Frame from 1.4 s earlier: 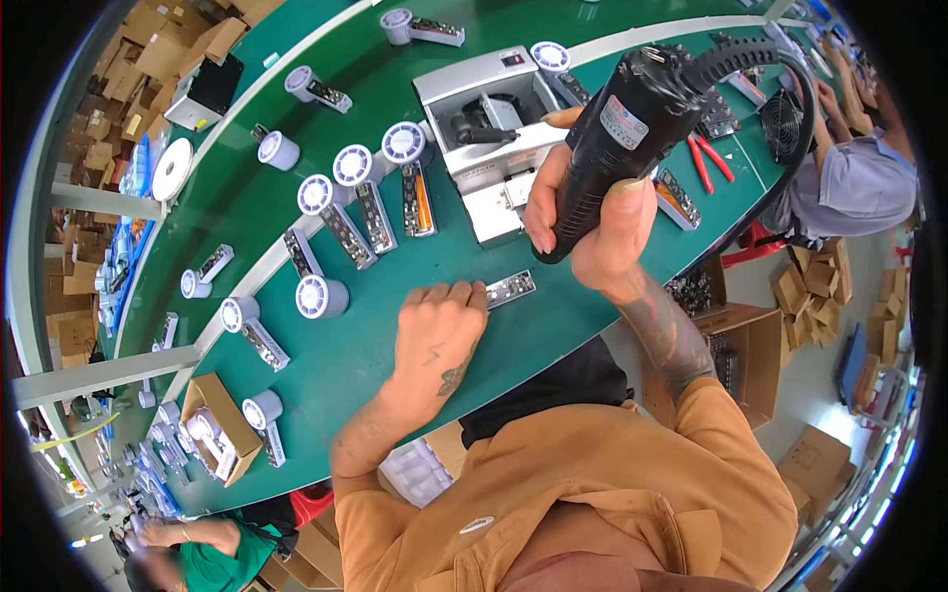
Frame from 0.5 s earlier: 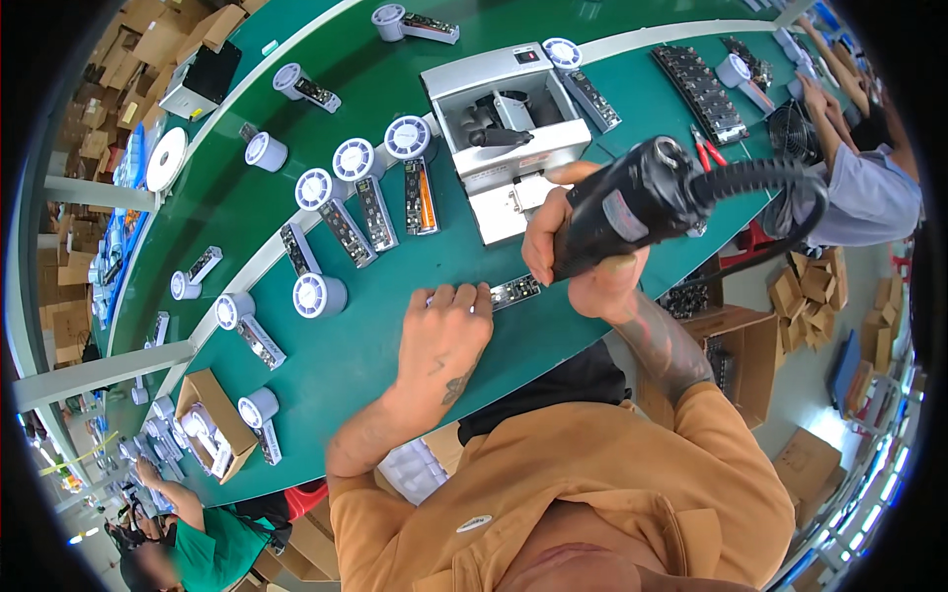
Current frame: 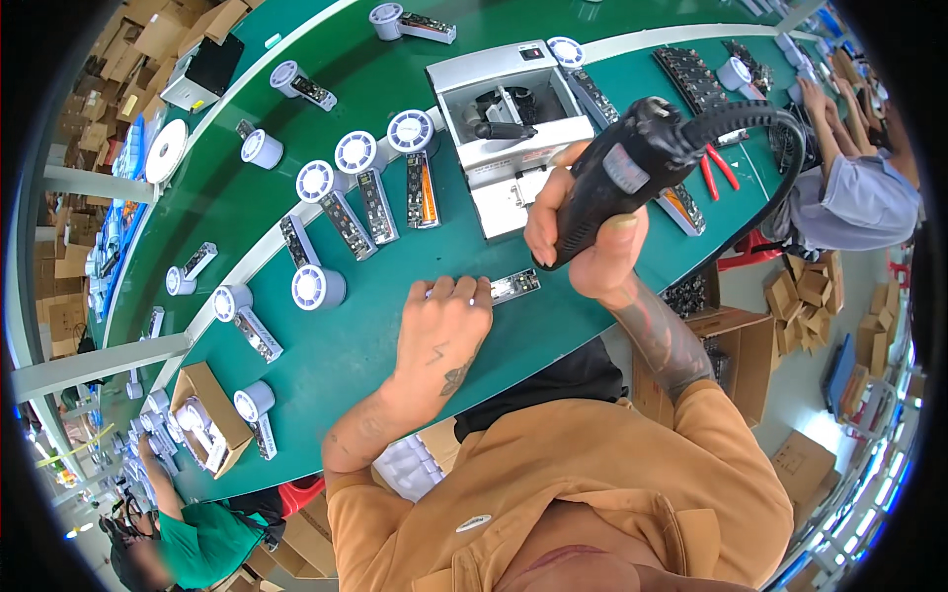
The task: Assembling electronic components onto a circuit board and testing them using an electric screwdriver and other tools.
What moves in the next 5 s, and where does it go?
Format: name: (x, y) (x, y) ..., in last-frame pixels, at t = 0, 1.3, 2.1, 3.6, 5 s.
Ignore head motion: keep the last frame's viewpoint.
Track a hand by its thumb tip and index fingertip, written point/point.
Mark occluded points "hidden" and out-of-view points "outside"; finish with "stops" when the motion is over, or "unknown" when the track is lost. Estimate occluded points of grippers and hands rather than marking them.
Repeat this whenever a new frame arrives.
black corded electric screwdriver: (615, 178) (632, 168) (641, 109) (721, 118) (663, 263)
lavender handheld fan with exposed circuit board: (495, 292) (506, 287) (520, 284) (515, 289) (476, 310)
left hand: (469, 312)/(477, 287) (476, 306)/(488, 277) (506, 312)/(501, 266) (485, 329)/(467, 268) (456, 320)/(444, 273)
right hand: (635, 232)/(555, 151) (662, 206)/(580, 144) (663, 177)/(570, 104) (711, 189)/(589, 110) (705, 298)/(614, 224)

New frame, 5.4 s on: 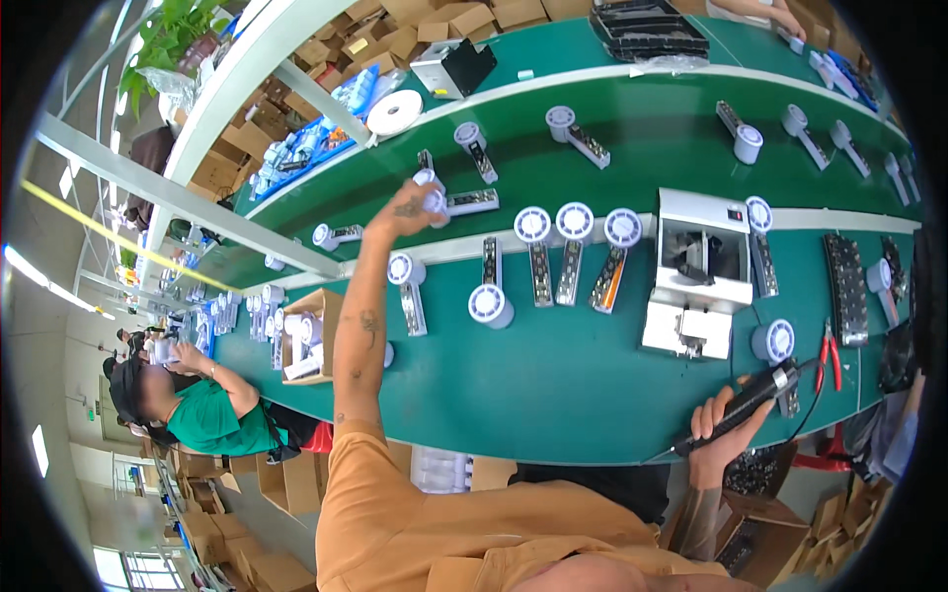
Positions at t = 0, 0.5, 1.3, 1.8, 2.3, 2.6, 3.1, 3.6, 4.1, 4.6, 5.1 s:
black corded electric screwdriver: (741, 406) (745, 413) (769, 285) (779, 354) (779, 355) (744, 378) (780, 273) (770, 353) (730, 440) (773, 291) (728, 327)
lavender handheld fan with exposed circuit board: (453, 203) (467, 218) stops
lavender handheld fan with exposed circuit board: (425, 163) (433, 160) (637, 399) (638, 393) (635, 393) (634, 394) (628, 393) (627, 391) (621, 391) (643, 392) (631, 391)
left hand: (444, 220)/(440, 192) (449, 182)/(433, 173) (594, 416)/(629, 405) (597, 412)/(631, 400) (595, 413)/(630, 402) (595, 411)/(632, 402) (589, 408)/(630, 399) (589, 408)/(630, 397) (591, 407)/(631, 397) (602, 411)/(623, 355) (598, 411)/(617, 355)
right hand: (777, 408)/(748, 381) (773, 414)/(746, 384) (747, 321)/(746, 266) (776, 391)/(756, 313) (772, 395)/(748, 318) (724, 422)/(710, 344) (773, 328)/(739, 258) (773, 388)/(743, 320) (724, 463)/(715, 385) (749, 329)/(738, 274) (729, 365)/(691, 293)

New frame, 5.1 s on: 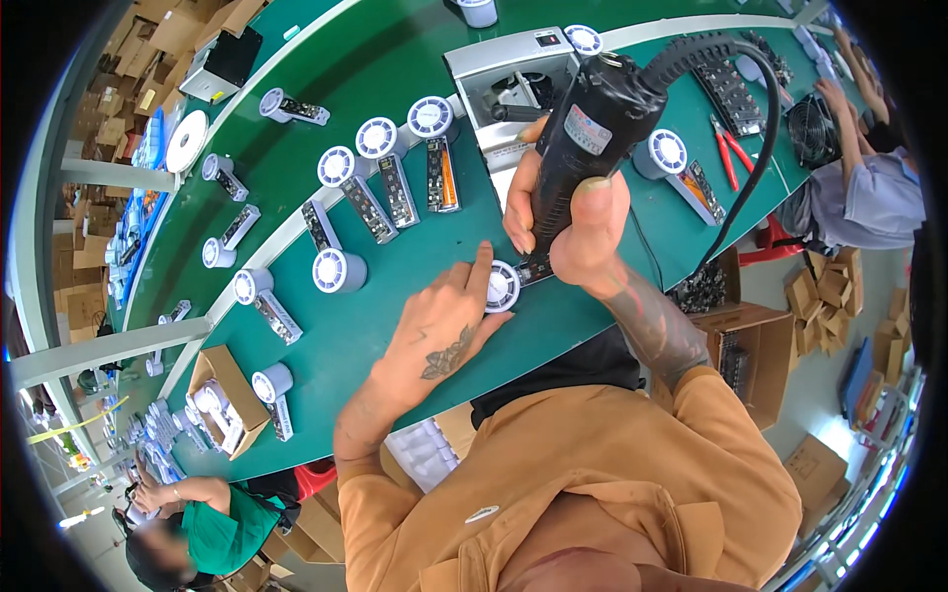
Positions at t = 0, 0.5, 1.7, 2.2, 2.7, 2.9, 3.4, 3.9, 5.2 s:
black corded electric screwdriver: (584, 148) (708, 149) (591, 220) (650, 231) (630, 233) (640, 238) (635, 234) (634, 233) (657, 151)
lavender handheld fan with exposed circuit board: (518, 278) (530, 272) (507, 278) (296, 122) (323, 104) stops
lavender handheld fan with exposed circuit board: (222, 175) (222, 175) (222, 175) (222, 175) (222, 175) (188, 153) (357, 284) (414, 309) (527, 279)
left hand: (500, 316)/(484, 249) (500, 315)/(491, 248) (500, 314)/(491, 250) (315, 160)/(282, 132) (171, 193)/(168, 198) (222, 194)/(215, 208) (382, 294)/(365, 283) (448, 331)/(436, 315) (513, 293)/(523, 270)
right hand: (608, 190)/(520, 137) (716, 232)/(580, 116) (582, 279)/(518, 224) (704, 219)/(639, 193) (666, 214)/(614, 205) (674, 224)/(623, 211) (668, 215)/(615, 204) (671, 213)/(616, 206) (688, 189)/(600, 126)

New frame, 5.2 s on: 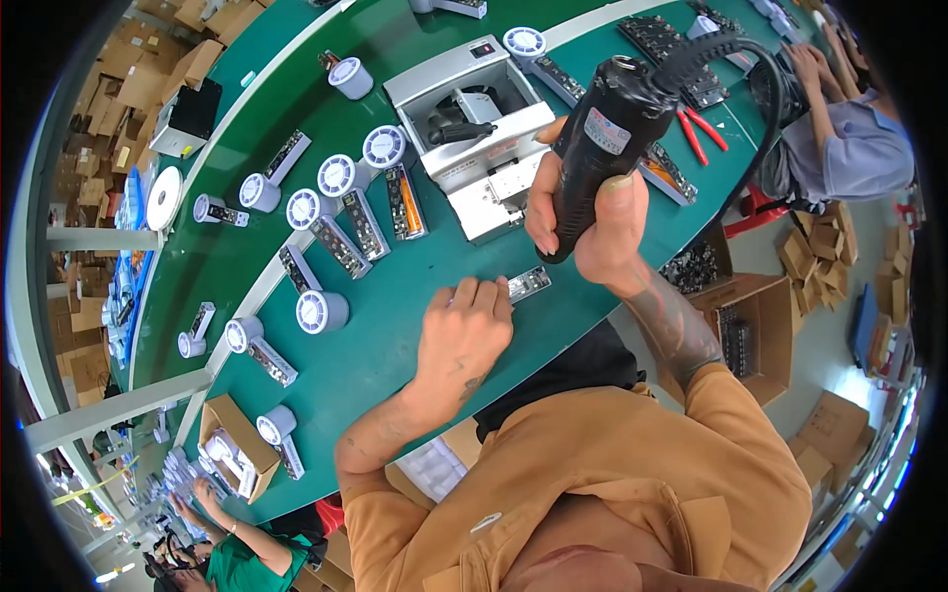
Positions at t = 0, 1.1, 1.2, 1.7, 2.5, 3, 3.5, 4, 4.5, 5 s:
black corded electric screwdriver: (600, 148) (596, 195) (618, 210) (565, 89) (605, 213) (643, 182) (556, 108) (554, 159) (535, 179) (687, 90)
lavender handheld fan with exposed circuit board: (510, 290) (509, 288) (515, 289) (498, 276) (499, 276) (499, 273) (503, 284) (497, 289) (495, 290) (501, 285)
left hand: (491, 310)/(497, 286) (493, 311)/(499, 281) (492, 308)/(498, 281) (482, 299)/(486, 272) (489, 303)/(488, 271) (495, 298)/(492, 269) (484, 324)/(459, 268) (486, 328)/(461, 274) (487, 330)/(461, 277) (489, 327)/(480, 271)
right hand: (633, 185)/(542, 132) (601, 264)/(527, 195) (649, 272)/(547, 192) (581, 140)/(502, 98) (614, 287)/(526, 186) (669, 237)/(565, 184) (560, 152)/(497, 109) (576, 198)/(494, 148) (551, 248)/(472, 177) (703, 160)/(558, 78)

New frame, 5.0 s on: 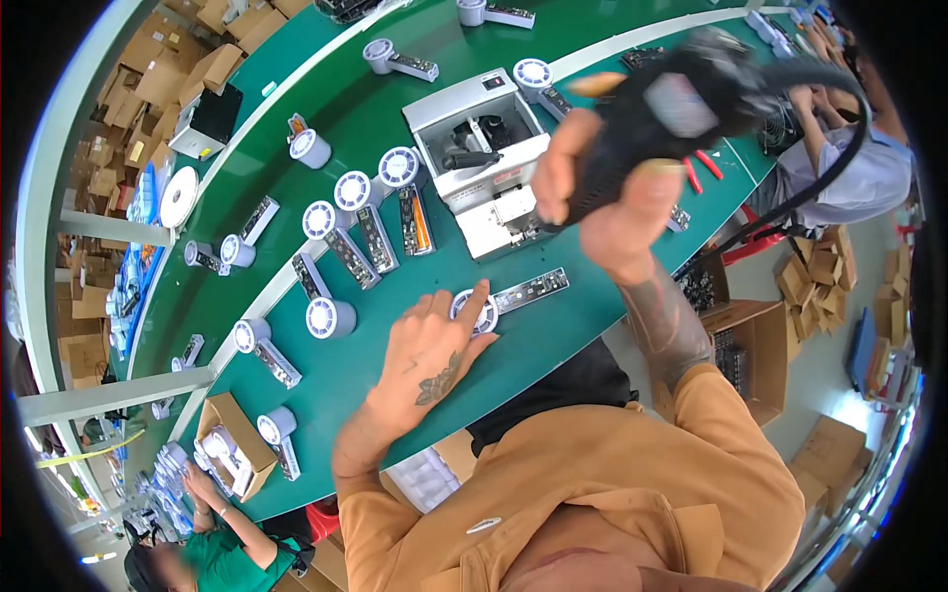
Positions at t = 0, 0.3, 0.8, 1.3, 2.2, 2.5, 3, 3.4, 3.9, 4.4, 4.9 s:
black corded electric screwdriver: (659, 123) (552, 139) (540, 221) (671, 223) (633, 240) (638, 245) (633, 234) (626, 235) (516, 98) (564, 155) (562, 216)
lavender handheld fan with exposed circuit board: (501, 300) (497, 303) (485, 308) (373, 292) (253, 265) stops
lavender handheld fan with exposed circuit board: (204, 258) (204, 258) (204, 258) (204, 258) (194, 279) (184, 263) (456, 321) (456, 332) (513, 305) (500, 302) (499, 297)
left hand: (488, 340)/(481, 288) (485, 340)/(480, 287) (486, 342)/(477, 305) (363, 329)/(347, 283) (213, 273)/(214, 282) (216, 277)/(215, 274) (485, 359)/(444, 344) (447, 369)/(472, 353) (504, 317)/(507, 295) (493, 321)/(505, 292) (494, 320)/(505, 291)
right hand: (667, 182)/(553, 115) (537, 186)/(505, 141) (535, 279)/(483, 222) (711, 217)/(641, 196) (666, 220)/(626, 205) (672, 222)/(630, 209) (664, 215)/(617, 207) (663, 209)/(617, 200) (490, 176)/(485, 118) (545, 195)/(518, 149) (557, 269)/(510, 213)

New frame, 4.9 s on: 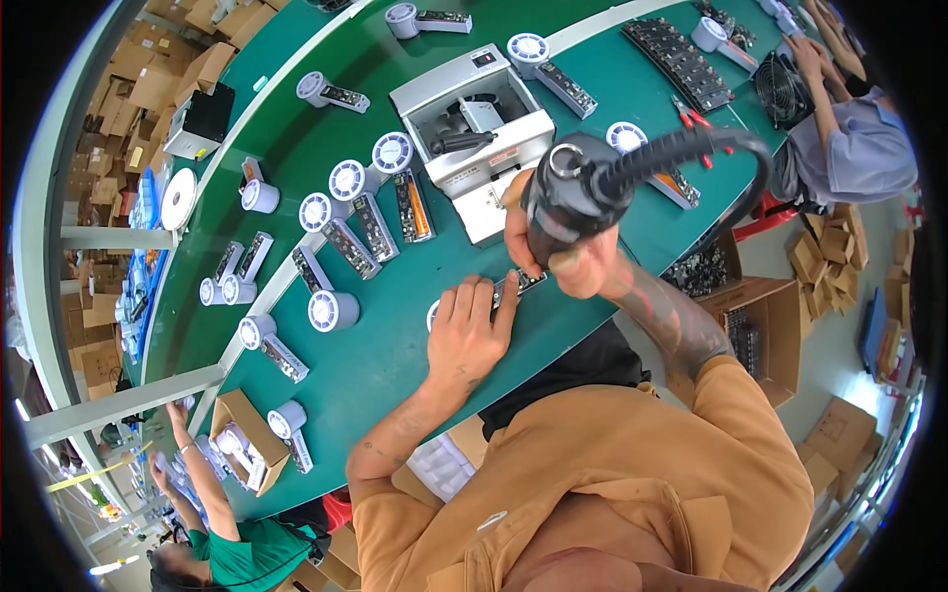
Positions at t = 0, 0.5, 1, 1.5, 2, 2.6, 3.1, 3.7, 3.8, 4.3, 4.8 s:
black corded electric screwdriver: (566, 200) (515, 72) (584, 141) (620, 221) (647, 268) (559, 132) (506, 193) (518, 85) (532, 92) (531, 181) (567, 276)
lavender handheld fan with exposed circuit board: (498, 293) (504, 284) (504, 283) (503, 284) (517, 272) (486, 298) (477, 303) (489, 296) (486, 296) (477, 304) (451, 310)
left hand: (500, 306)/(510, 276) (499, 307)/(512, 270) (496, 307)/(511, 271) (496, 308)/(512, 272) (495, 308)/(512, 269) (488, 336)/(455, 280) (479, 336)/(455, 291) (490, 331)/(473, 269) (489, 330)/(471, 271) (485, 331)/(471, 273) (485, 327)/(473, 297)
right hand: (561, 259)/(510, 197) (486, 139)/(478, 90) (594, 173)/(535, 140) (608, 269)/(550, 198) (617, 320)/(566, 225) (536, 180)/(496, 116) (488, 260)/(452, 195) (502, 128)/(482, 87) (507, 133)/(481, 102) (541, 222)/(481, 175) (556, 323)/(491, 257)

